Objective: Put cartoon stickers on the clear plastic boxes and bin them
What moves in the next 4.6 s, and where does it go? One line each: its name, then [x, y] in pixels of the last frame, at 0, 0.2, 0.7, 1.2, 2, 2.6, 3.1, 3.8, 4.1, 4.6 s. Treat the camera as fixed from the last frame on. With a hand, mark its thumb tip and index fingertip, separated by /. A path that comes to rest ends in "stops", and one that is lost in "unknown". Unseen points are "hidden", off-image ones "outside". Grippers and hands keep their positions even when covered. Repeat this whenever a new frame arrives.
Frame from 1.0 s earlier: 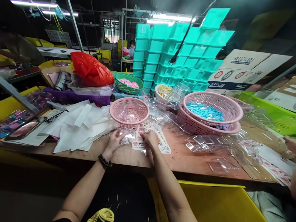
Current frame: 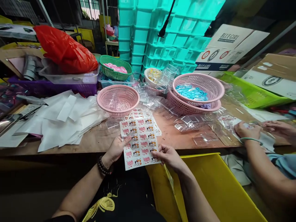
cartoon sticker sheet: [140, 143] [135, 152] [127, 169] [125, 171] [115, 174] [108, 157] [107, 157] [101, 169] [100, 171] [109, 168]
clear plastic box: [113, 126] [113, 126] [113, 126] [113, 126] [113, 126] [114, 125] [120, 129] [110, 140] [111, 143] [114, 138]
left hand: [132, 136]/[135, 136] [129, 143]/[132, 143] [128, 149]/[128, 152] [130, 152]/[131, 153] [130, 148]/[125, 154] [108, 124]/[108, 131] [116, 133]/[117, 127] [105, 141]/[109, 135] [106, 140]/[109, 137] [105, 133]/[113, 133]
right hand: [151, 153]/[157, 155] [149, 144]/[148, 140] [133, 148]/[134, 147] [132, 151]/[135, 153] [131, 163]/[125, 165] [122, 125]/[123, 114] [127, 124]/[141, 114] [130, 132]/[152, 121] [127, 134]/[137, 119] [117, 137]/[124, 138]

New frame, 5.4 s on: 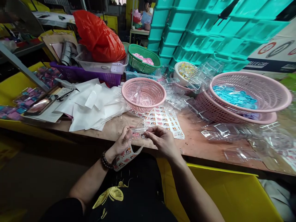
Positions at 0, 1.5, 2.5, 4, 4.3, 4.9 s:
cartoon sticker sheet: [126, 158] [143, 157] [157, 164] [144, 158] [142, 161] [122, 152]
left hand: [131, 127]/[135, 128] [153, 134]/[152, 132] [148, 159]/[145, 155] [147, 147]/[146, 151] [147, 152]/[142, 154] [119, 140]/[113, 143]
right hand: [143, 130]/[146, 132] [210, 170]/[200, 163] [154, 156]/[154, 159] [149, 151]/[143, 150] [146, 159]/[140, 159] [143, 137]/[151, 121]

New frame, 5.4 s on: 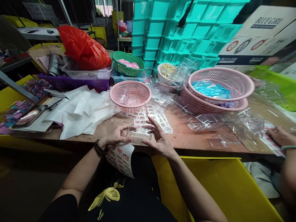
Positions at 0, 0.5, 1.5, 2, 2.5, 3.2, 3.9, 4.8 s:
cartoon sticker sheet: [121, 158] [136, 160] [135, 162] [128, 156] [124, 133] [135, 139] [133, 138] [132, 154]
clear plastic box: [140, 134] [139, 130] [138, 128] [149, 91] hidden hidden hidden hidden
left hand: [133, 140]/[137, 128] [131, 132]/[140, 127] [131, 130]/[132, 123] [123, 123]/[121, 120] [120, 115]/[120, 115] [130, 136]/[130, 134] [124, 130]/[120, 132] [126, 140]/[126, 139]
right hand: [144, 139]/[150, 117] [148, 130]/[152, 131] [142, 131]/[150, 123] [142, 96]/[152, 87] [128, 135]/[126, 113] [136, 134]/[136, 132] [143, 130]/[142, 131] [143, 135]/[139, 136]

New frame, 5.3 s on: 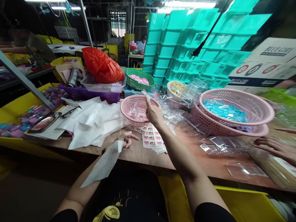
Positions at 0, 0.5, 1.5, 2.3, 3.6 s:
cartoon sticker sheet: [104, 164] [110, 163] [122, 162] [121, 171] [143, 146]
clear plastic box: [140, 111] [144, 129] [141, 135] [140, 134] hidden
right hand: [148, 110]/[146, 96] [153, 128]/[163, 116] [142, 135]/[147, 138] [139, 134]/[148, 134] [143, 139]/[144, 138]

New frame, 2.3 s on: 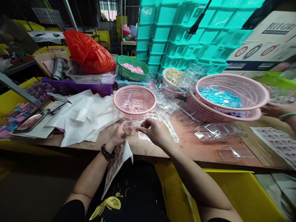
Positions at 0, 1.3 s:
cartoon sticker sheet: [117, 163] [137, 138]
right hand: [133, 126]/[142, 125] [138, 131]/[139, 130]

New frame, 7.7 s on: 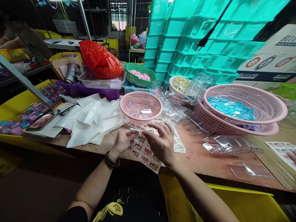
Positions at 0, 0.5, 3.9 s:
cartoon sticker sheet: [146, 152] [140, 141] [124, 168]
left hand: [139, 133]/[140, 137] [126, 141]/[127, 142] [128, 129]/[131, 130]
right hand: [145, 134]/[141, 135] [138, 109]/[136, 92] [137, 130]/[142, 120]

